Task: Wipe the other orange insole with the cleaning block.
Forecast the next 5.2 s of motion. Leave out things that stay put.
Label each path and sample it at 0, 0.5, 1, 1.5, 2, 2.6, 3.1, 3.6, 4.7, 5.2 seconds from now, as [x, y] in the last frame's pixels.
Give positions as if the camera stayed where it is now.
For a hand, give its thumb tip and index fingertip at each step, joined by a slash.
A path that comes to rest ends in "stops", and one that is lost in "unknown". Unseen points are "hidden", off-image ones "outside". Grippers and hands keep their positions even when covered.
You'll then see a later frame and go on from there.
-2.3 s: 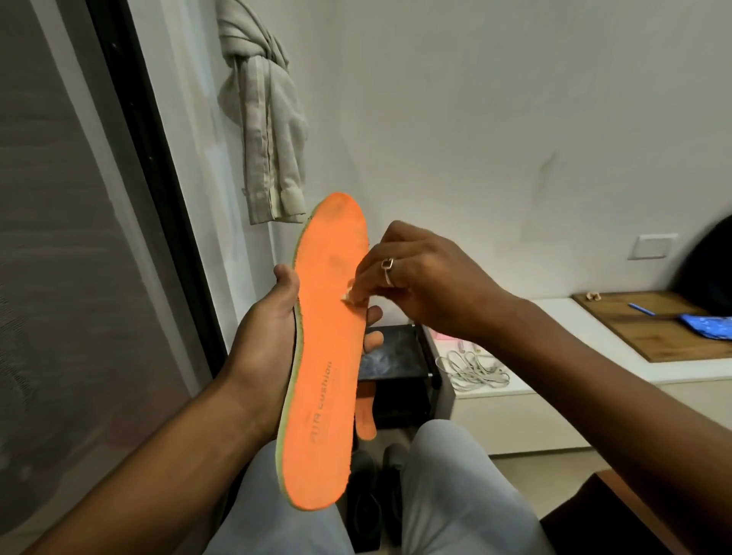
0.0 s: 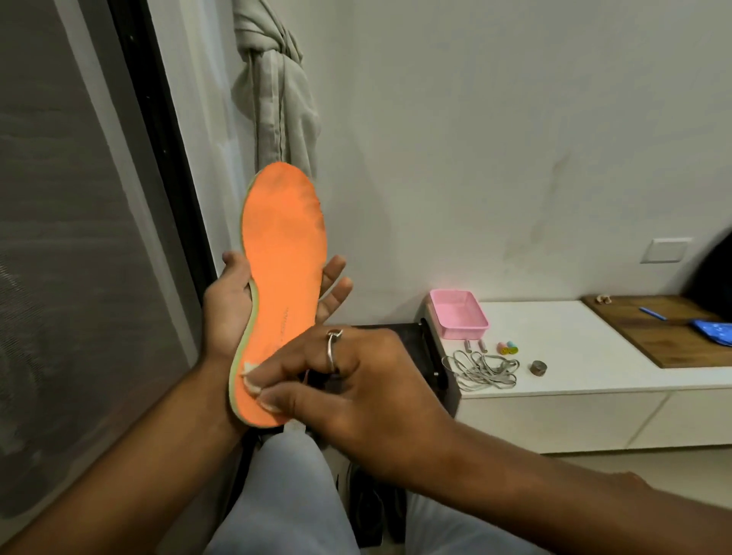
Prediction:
orange insole: hidden [275, 292] [308, 301] [285, 296] [279, 292] [310, 308] [304, 296] [315, 295] [339, 319] [337, 318]
small off-white cleaning block: [252, 380] [247, 372] [305, 270] [273, 366] [262, 397] [301, 289] [297, 347] [294, 323] hidden [367, 205]
right hand: [279, 387]/[267, 368] [275, 374]/[263, 356] [326, 274]/[313, 269] [291, 376]/[277, 364] [284, 389]/[269, 377] [320, 292]/[307, 280] [311, 339]/[296, 327] [314, 324]/[300, 314] [360, 251]/[344, 245] [383, 209]/[369, 200]

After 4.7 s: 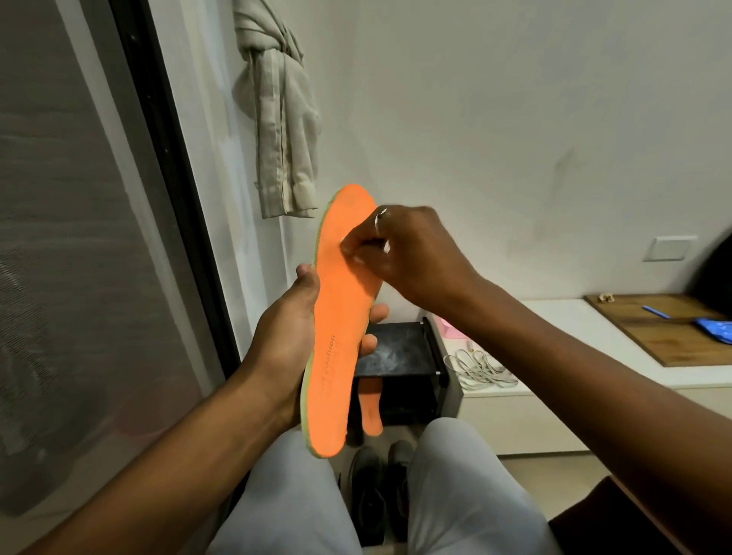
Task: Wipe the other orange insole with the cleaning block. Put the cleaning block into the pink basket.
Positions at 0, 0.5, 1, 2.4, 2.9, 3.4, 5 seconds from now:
orange insole: [341, 318] [340, 317] [338, 316] [288, 307] [331, 367] [376, 398] hidden
small off-white cleaning block: hidden [369, 204] [342, 280] [310, 387] [342, 309] [381, 315] [416, 332]
right hand: [362, 250]/[346, 244] [385, 208]/[371, 199] [362, 283]/[345, 276] [326, 379]/[311, 367] [347, 307]/[341, 300] [383, 314]/[380, 311] [418, 332]/[421, 327]

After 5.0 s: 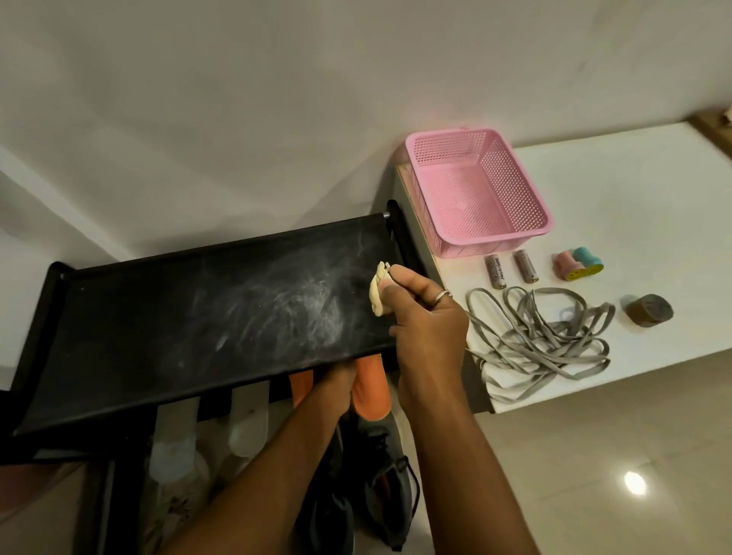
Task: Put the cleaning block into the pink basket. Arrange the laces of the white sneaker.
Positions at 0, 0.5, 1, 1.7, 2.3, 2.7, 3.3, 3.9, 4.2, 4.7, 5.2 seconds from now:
small off-white cleaning block: [379, 288] [371, 290] [367, 289] [367, 272] [452, 152] [426, 163] [426, 170] stops
white sneaker: [177, 506] [177, 506] [177, 506] [177, 506] [177, 506] [177, 506] [177, 506] [177, 506] [177, 506] [163, 525] [171, 520]
right hand: [384, 287]/[390, 270] [376, 288]/[382, 271] [372, 286]/[378, 270] [375, 267]/[383, 259] [448, 149]/[452, 153] [424, 167]/[433, 155] [405, 115]/[411, 103] [139, 371]/[139, 362] [88, 510]/[98, 516] [171, 548]/[185, 541] [179, 544]/[201, 526]

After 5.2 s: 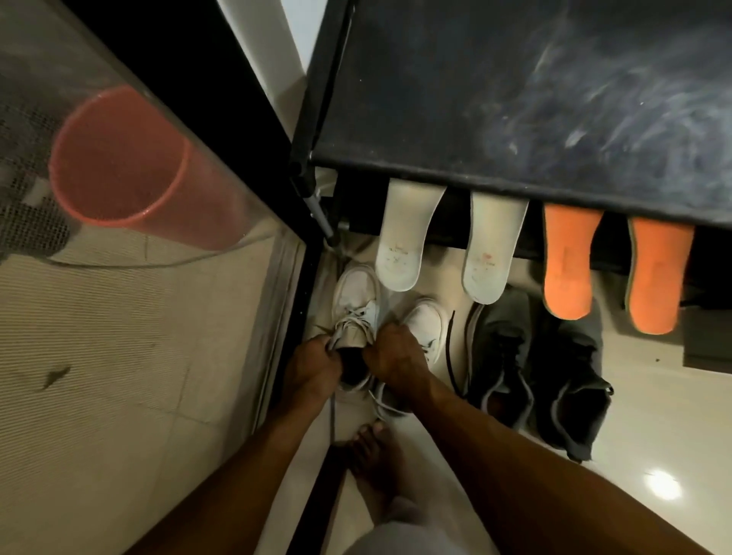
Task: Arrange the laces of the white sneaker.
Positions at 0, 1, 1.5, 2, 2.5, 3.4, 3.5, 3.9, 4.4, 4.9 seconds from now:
white sneaker: [355, 323] [274, 445] outside [641, 81] [661, 74] [658, 93] [658, 93] [632, 105] [624, 112] [623, 111]
left hand: [336, 350]/[334, 337] [230, 334]/[172, 426] outside/[629, 120] [568, 46]/[555, 79] [691, 14]/[589, 51] outside/[638, 5] outside/[637, 10] [579, 38]/[625, 17] [594, 22]/[593, 35] [586, 61]/[623, 23]
right hand: [366, 348]/[380, 340] [331, 307]/[395, 361] outside [713, 28]/outside outside outside/[696, 55] outside/[682, 68] [718, 39]/[674, 38] [681, 6]/[654, 51] outside/[668, 8]

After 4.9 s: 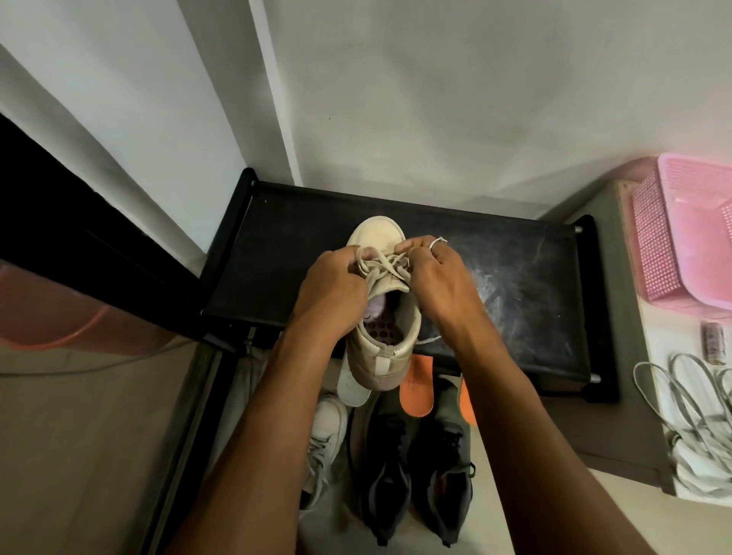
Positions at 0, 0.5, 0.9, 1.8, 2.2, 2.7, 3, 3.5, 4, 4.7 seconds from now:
left hand: [359, 272]/[379, 252] [360, 265]/[366, 257] [362, 271]/[369, 239] [368, 268]/[365, 255] [367, 260]/[364, 255] [351, 262]/[349, 245] [357, 250]/[343, 231] [334, 275]/[335, 270] [345, 273]/[354, 275] [361, 281]/[365, 251]
right hand: [419, 247]/[395, 250] [391, 253]/[389, 268] [398, 256]/[392, 240] [395, 260]/[383, 263] [393, 259]/[381, 263] [397, 253]/[389, 250] [404, 254]/[416, 243] [426, 285]/[436, 271] [395, 300]/[392, 282] [405, 245]/[416, 253]

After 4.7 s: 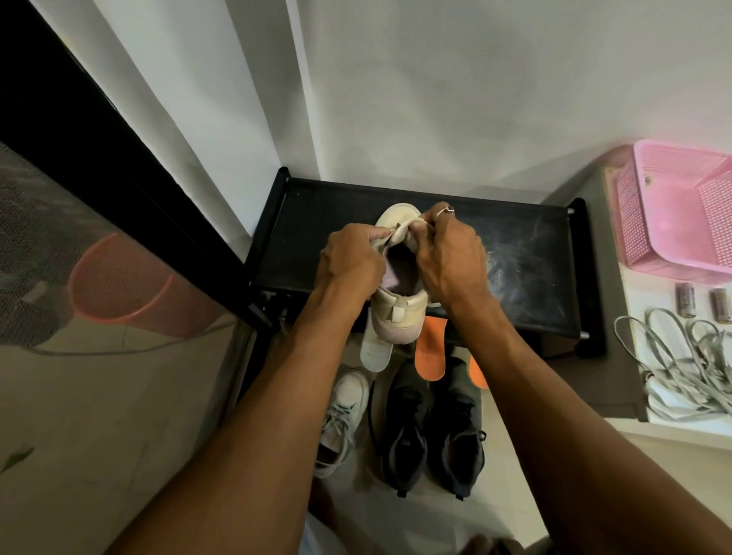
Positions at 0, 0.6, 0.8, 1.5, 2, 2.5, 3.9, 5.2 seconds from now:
left hand: [381, 251]/[384, 227] [376, 235]/[372, 230] [377, 239]/[371, 233] [389, 241]/[367, 229] [367, 252]/[347, 260] [398, 247]/[392, 261] [397, 234]/[397, 230] [376, 251]/[361, 247]
right hand: [416, 218]/[425, 226] [399, 251]/[412, 241] [408, 237]/[415, 240] [391, 248]/[416, 242] [422, 250]/[451, 268] [412, 238]/[411, 251] [406, 238]/[406, 233] [423, 244]/[429, 246]

